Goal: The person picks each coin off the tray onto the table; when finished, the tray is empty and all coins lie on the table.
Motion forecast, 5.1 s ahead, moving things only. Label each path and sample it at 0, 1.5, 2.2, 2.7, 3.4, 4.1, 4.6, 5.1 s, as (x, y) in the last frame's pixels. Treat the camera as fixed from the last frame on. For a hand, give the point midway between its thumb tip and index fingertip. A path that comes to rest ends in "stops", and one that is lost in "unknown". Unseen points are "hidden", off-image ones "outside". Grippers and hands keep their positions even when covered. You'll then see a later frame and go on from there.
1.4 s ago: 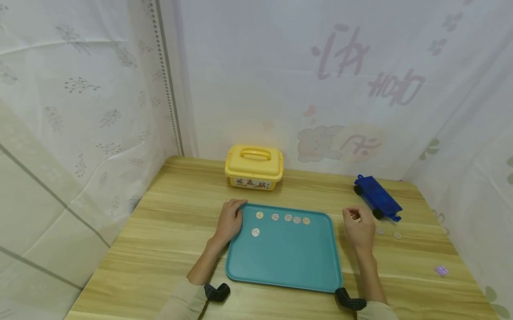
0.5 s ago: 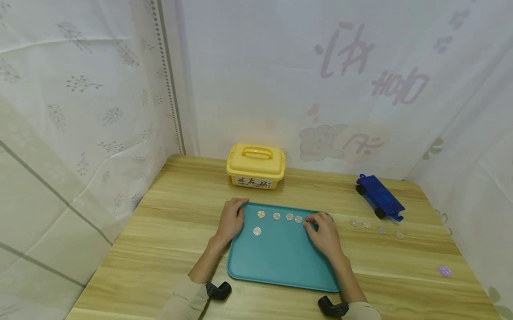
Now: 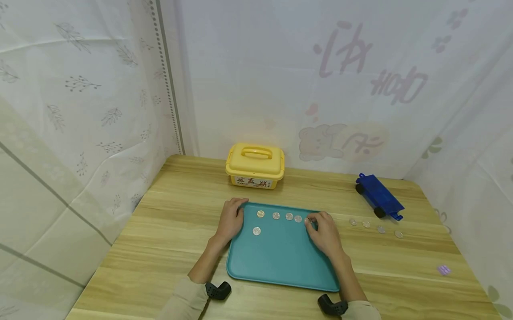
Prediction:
small metal coin: (307, 220) (337, 218) (338, 218) (338, 218) hidden hidden (339, 219) (339, 219)
right hand: (302, 222) (333, 213) (335, 218) (334, 219) (336, 218) (324, 215) (295, 220) (269, 226)

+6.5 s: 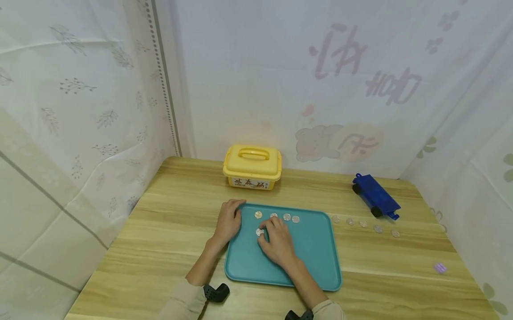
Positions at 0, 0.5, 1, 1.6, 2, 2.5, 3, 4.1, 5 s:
small metal coin: (260, 232) (260, 232) (260, 231) (260, 230) (277, 220) (320, 220) (343, 232) stops
right hand: (255, 234) (254, 234) (254, 232) (254, 230) (271, 220) (317, 219) (341, 231) (337, 234) (340, 230)

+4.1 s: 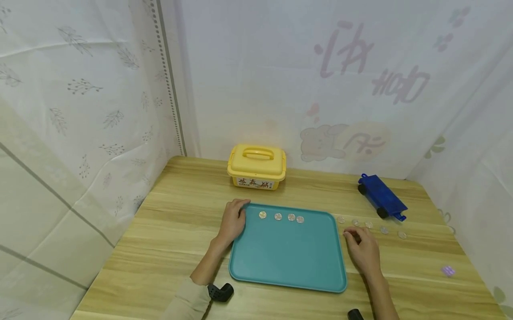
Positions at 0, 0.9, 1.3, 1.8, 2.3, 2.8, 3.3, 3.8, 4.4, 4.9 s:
small metal coin: (300, 220) (300, 220) (300, 220) (300, 220) (300, 219) (301, 219) (302, 219) (303, 217) (341, 220) (360, 234)
right hand: (342, 235) (345, 231) (328, 223) (295, 219) (294, 220) (295, 221) (296, 220) (298, 217) (338, 219) (360, 232)

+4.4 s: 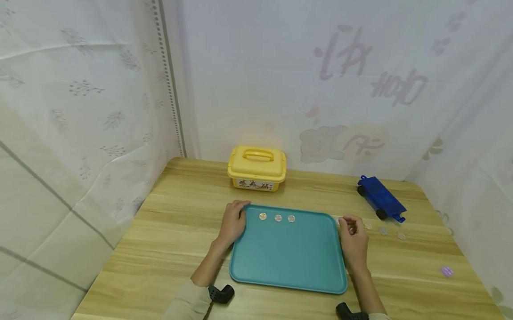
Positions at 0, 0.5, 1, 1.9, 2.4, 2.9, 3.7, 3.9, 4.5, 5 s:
small metal coin: (341, 221) (360, 235) stops
right hand: (338, 220) (359, 233) (356, 236) (361, 234) (353, 229) (322, 219) (285, 219) (285, 219) (287, 220) (290, 216)

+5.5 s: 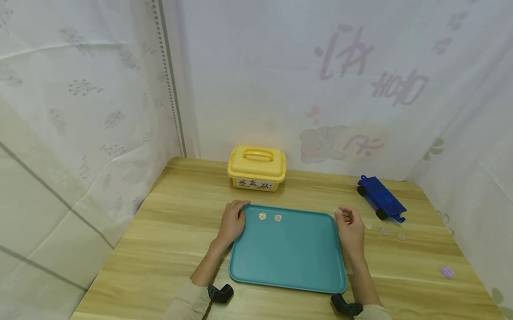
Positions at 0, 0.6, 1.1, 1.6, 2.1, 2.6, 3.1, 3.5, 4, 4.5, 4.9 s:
small metal coin: (337, 214) (373, 234) stops
right hand: (334, 211) (373, 232) (368, 235) (373, 233) (370, 230) (332, 217) (285, 219) (268, 220) (269, 221) (270, 223) (269, 225)

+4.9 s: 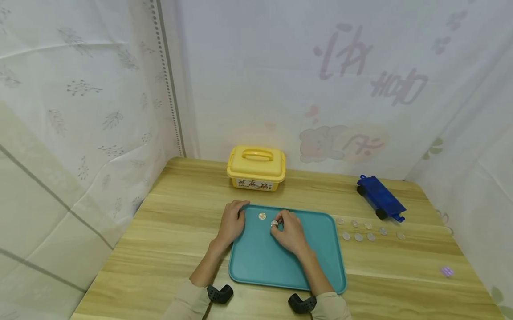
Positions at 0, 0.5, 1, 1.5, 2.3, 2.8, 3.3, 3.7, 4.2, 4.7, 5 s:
small metal coin: (274, 223) (274, 221) (284, 218) (331, 220) (385, 242) stops
right hand: (269, 225) (267, 222) (279, 218) (330, 221) (386, 241) (385, 244) (387, 243) (388, 241) (361, 232) (329, 223) (306, 220)

